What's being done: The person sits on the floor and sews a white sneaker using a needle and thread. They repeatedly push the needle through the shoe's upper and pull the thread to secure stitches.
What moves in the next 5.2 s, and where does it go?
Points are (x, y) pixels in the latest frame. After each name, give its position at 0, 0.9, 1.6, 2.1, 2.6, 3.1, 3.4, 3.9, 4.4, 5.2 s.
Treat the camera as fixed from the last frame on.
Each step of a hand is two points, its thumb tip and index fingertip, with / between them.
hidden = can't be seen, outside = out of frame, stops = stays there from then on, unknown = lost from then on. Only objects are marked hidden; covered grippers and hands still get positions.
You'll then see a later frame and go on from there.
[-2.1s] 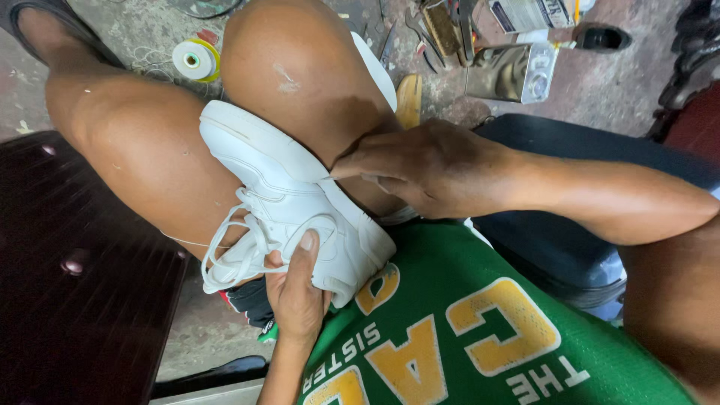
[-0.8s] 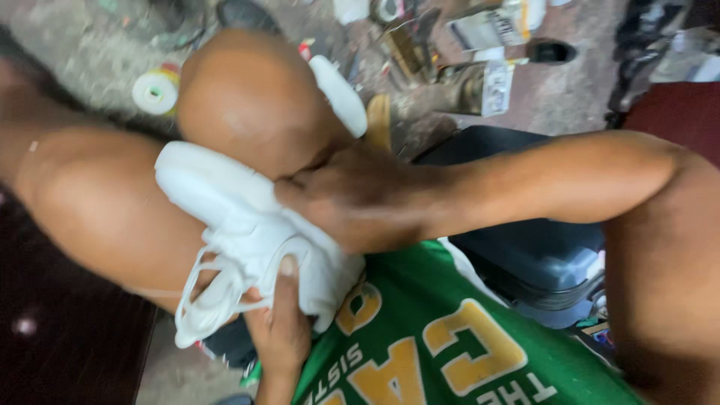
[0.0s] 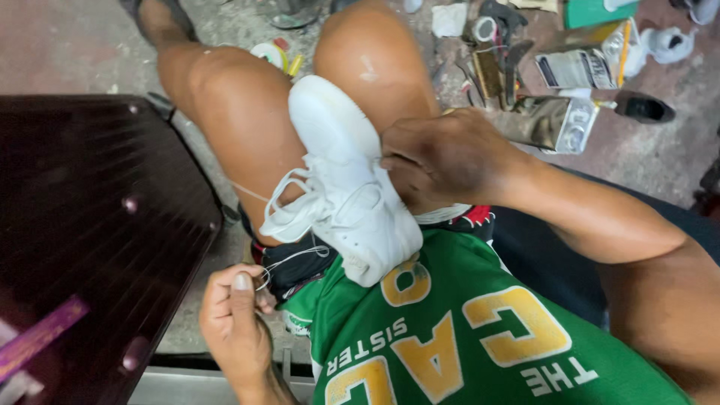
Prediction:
white sneaker: (351, 182) (330, 188) (330, 188) (330, 188) (330, 188) (352, 187) (346, 189) (324, 207) (331, 209) (335, 183)
white sewing thread: (281, 261) (239, 357) (249, 360) (250, 366) (271, 318) hidden hidden hidden hidden hidden
left hand: (242, 277)/(256, 274) (145, 385)/(134, 377) (211, 367)/(204, 359) (223, 369)/(219, 360) (229, 387)/(253, 378) (328, 224)/(344, 217) (319, 221)/(334, 210) (323, 205)/(333, 192) (325, 201)/(333, 188) (339, 214)/(344, 197)
right hand: (382, 174)/(392, 159) (328, 347)/(324, 339) (348, 337)/(318, 320) (290, 383)/(279, 364) (302, 329)/(305, 317) (383, 174)/(395, 148) (387, 164)/(402, 153) (376, 181)/(388, 160) (381, 193)/(391, 175) (399, 173)/(394, 156)

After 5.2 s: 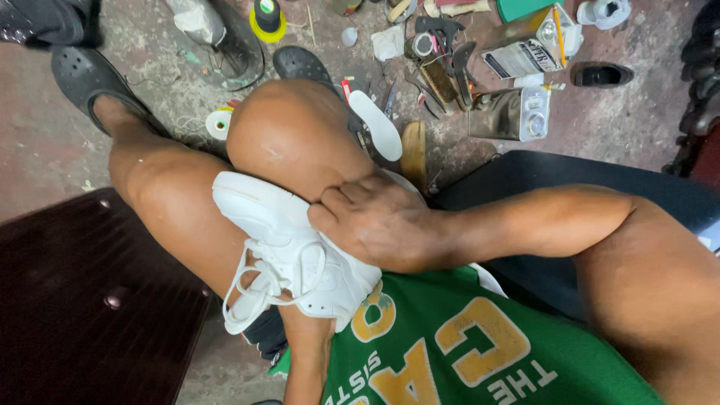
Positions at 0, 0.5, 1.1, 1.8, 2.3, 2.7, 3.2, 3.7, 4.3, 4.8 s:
white sneaker: (292, 250) (299, 244) (302, 242) (303, 244) (301, 243) (302, 243) (302, 239) (302, 237) (297, 238) (294, 272)
wooden-handled stitching awl: hidden hidden (341, 208) (350, 215) (347, 213) (344, 212) (391, 190) (448, 138) hidden hidden
white sewing thread: hidden hidden hidden (326, 221) (337, 216) (345, 212) (356, 207) (387, 176) (378, 223) hidden
left hand: (313, 268)/(314, 249) (323, 266)/(323, 246) (330, 264)/(328, 243) (334, 265)/(329, 244) (339, 266)/(329, 243) (336, 266)/(324, 243) (330, 268)/(319, 244) (325, 268)/(315, 245) (322, 269)/(314, 245) (302, 273)/(294, 246)
right hand: (340, 234)/(332, 221) (328, 229)/(343, 208) (328, 229)/(354, 208) (354, 217)/(354, 216) (329, 239)/(344, 217) (335, 230)/(364, 201) (391, 201)/(413, 182) (462, 139)/(491, 122) (441, 248)/(429, 244) (261, 262)/(224, 195)

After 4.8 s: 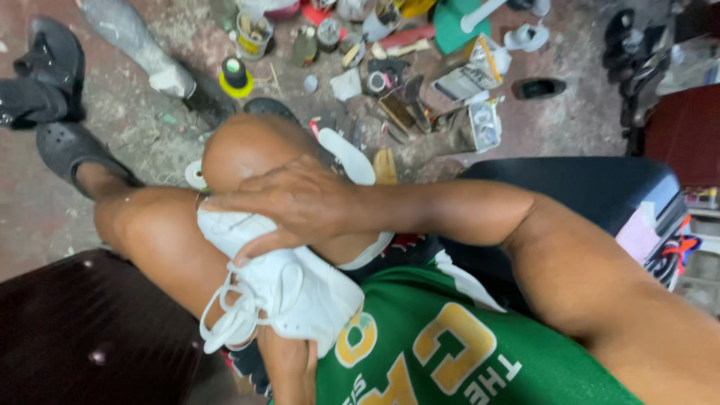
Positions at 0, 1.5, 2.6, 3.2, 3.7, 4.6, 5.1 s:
white sneaker: (281, 281) (293, 258) (282, 256) stops
dark metal scissors: (365, 130) (365, 130) (365, 130) (365, 130) (365, 130) (381, 75) (332, 370)
left hand: (290, 285)/(280, 262) (222, 363)/(185, 365) (234, 346)/(226, 325) (252, 311)/(244, 304) (263, 275)/(247, 266) (266, 288)/(237, 274) (324, 400)/(309, 366)
right hand: (247, 265)/(210, 205) (278, 234)/(253, 174) (368, 117)/(365, 118) (362, 105)/(394, 90) (334, 134)/(355, 128) (380, 62)/(377, 62) (339, 396)/(344, 377)

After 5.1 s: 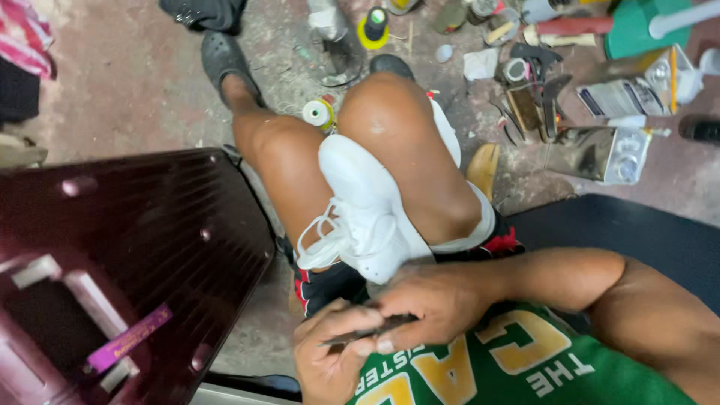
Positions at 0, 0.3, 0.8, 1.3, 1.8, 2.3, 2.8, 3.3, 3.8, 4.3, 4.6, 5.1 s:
dark metal scissors: (374, 330) (318, 368) (301, 362) (322, 301) (292, 297) (240, 332) (254, 303) (303, 380) (307, 363) (310, 355) (402, 227) (443, 134)
white sewing thread: hidden hidden hidden hidden (287, 313) (308, 339) (254, 398) (234, 358) (243, 352) (259, 326) (293, 303) (341, 271)
left hand: (369, 350)/(360, 317) (334, 378)/(340, 356) (280, 369)/(297, 353) (284, 302)/(279, 289) (281, 314)/(278, 310) (299, 352)/(296, 348) outside (211, 362)/(226, 343) (226, 363)/(239, 338) (243, 351)/(246, 303) (240, 306)/(212, 301) (337, 282)/(331, 279)
right hand: (386, 349)/(392, 336) (384, 350)/(353, 336) (390, 346)/(368, 335) (385, 351)/(399, 327) (355, 337)/(342, 321) (325, 347)/(330, 338) (322, 324)/(335, 310) (387, 403)/(397, 362) (383, 389)/(396, 352) (383, 373)/(398, 339) (455, 264)/(428, 243) (440, 136)/(454, 150)

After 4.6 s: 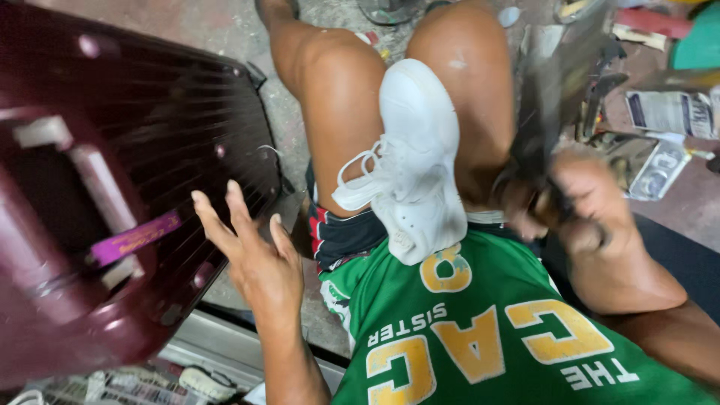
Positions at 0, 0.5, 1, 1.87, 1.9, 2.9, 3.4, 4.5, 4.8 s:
white sneaker: (416, 163) (416, 163) (416, 163) (416, 163) (416, 163) (416, 163) (390, 172) (430, 144) (442, 136)
wooden-handled stitching awl: hidden hidden (461, 104) (461, 104) (461, 104) (461, 104) hidden hidden (475, 113)
dark metal scissors: (546, 169) (497, 118) (470, 140) (499, 115) (496, 116) (495, 120) stops
white sewing thread: (330, 231) (381, 215) (373, 221) (316, 251) (316, 253) hidden hidden hidden hidden
left hand: (271, 216)/(244, 202) (373, 226)/(371, 220) (372, 230)/(369, 222) (312, 258)/(307, 255) (312, 263)/(307, 258) (392, 212)/(396, 209) (376, 233)/(364, 213) (401, 198)/(389, 184) (419, 187)/(406, 171)
right hand: (577, 230)/(516, 207) (502, 117)/(509, 135) (470, 148)/(483, 151) (500, 121)/(496, 119) (497, 120)/(495, 119) (482, 96)/(486, 92) (473, 82)/(482, 83) (464, 86)/(476, 89) (479, 62)/(487, 63)

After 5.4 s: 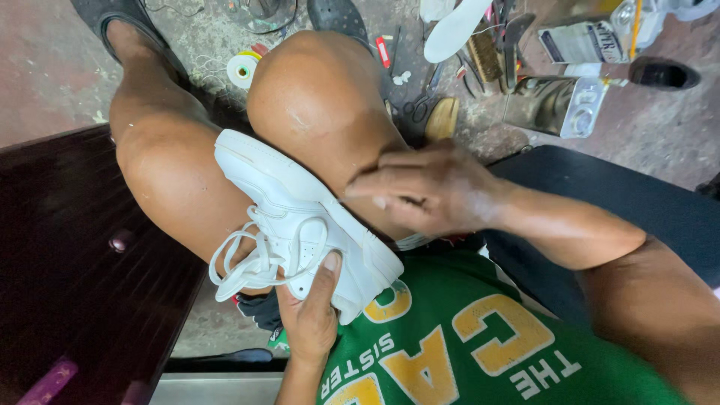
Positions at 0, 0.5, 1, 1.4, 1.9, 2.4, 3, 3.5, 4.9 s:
white sneaker: (304, 225) (300, 229) (294, 221) (289, 217) (290, 215) (279, 206) (273, 218) (241, 268) (241, 268)
wooden-handled stitching awl: (377, 200) (358, 206) (356, 199) (331, 192) hidden hidden hidden (336, 272) (318, 276)
white sewing thread: hidden hidden hidden hidden hidden hidden hidden (257, 344) (293, 300)
left hand: (330, 261)/(313, 230) (333, 263)/(317, 231) (332, 259)/(322, 234) (337, 256)/(328, 233) (340, 251)/(322, 228) (339, 252)/(323, 231) (337, 255)/(325, 234) outside (274, 316)/(288, 302)
right hand: (379, 195)/(359, 184) (369, 207)/(342, 194) (373, 203)/(339, 189) (381, 219)/(340, 186) (376, 216)/(339, 183) (353, 205)/(336, 191) (327, 203)/(331, 195) outside/(252, 362) (310, 362)/(289, 323)

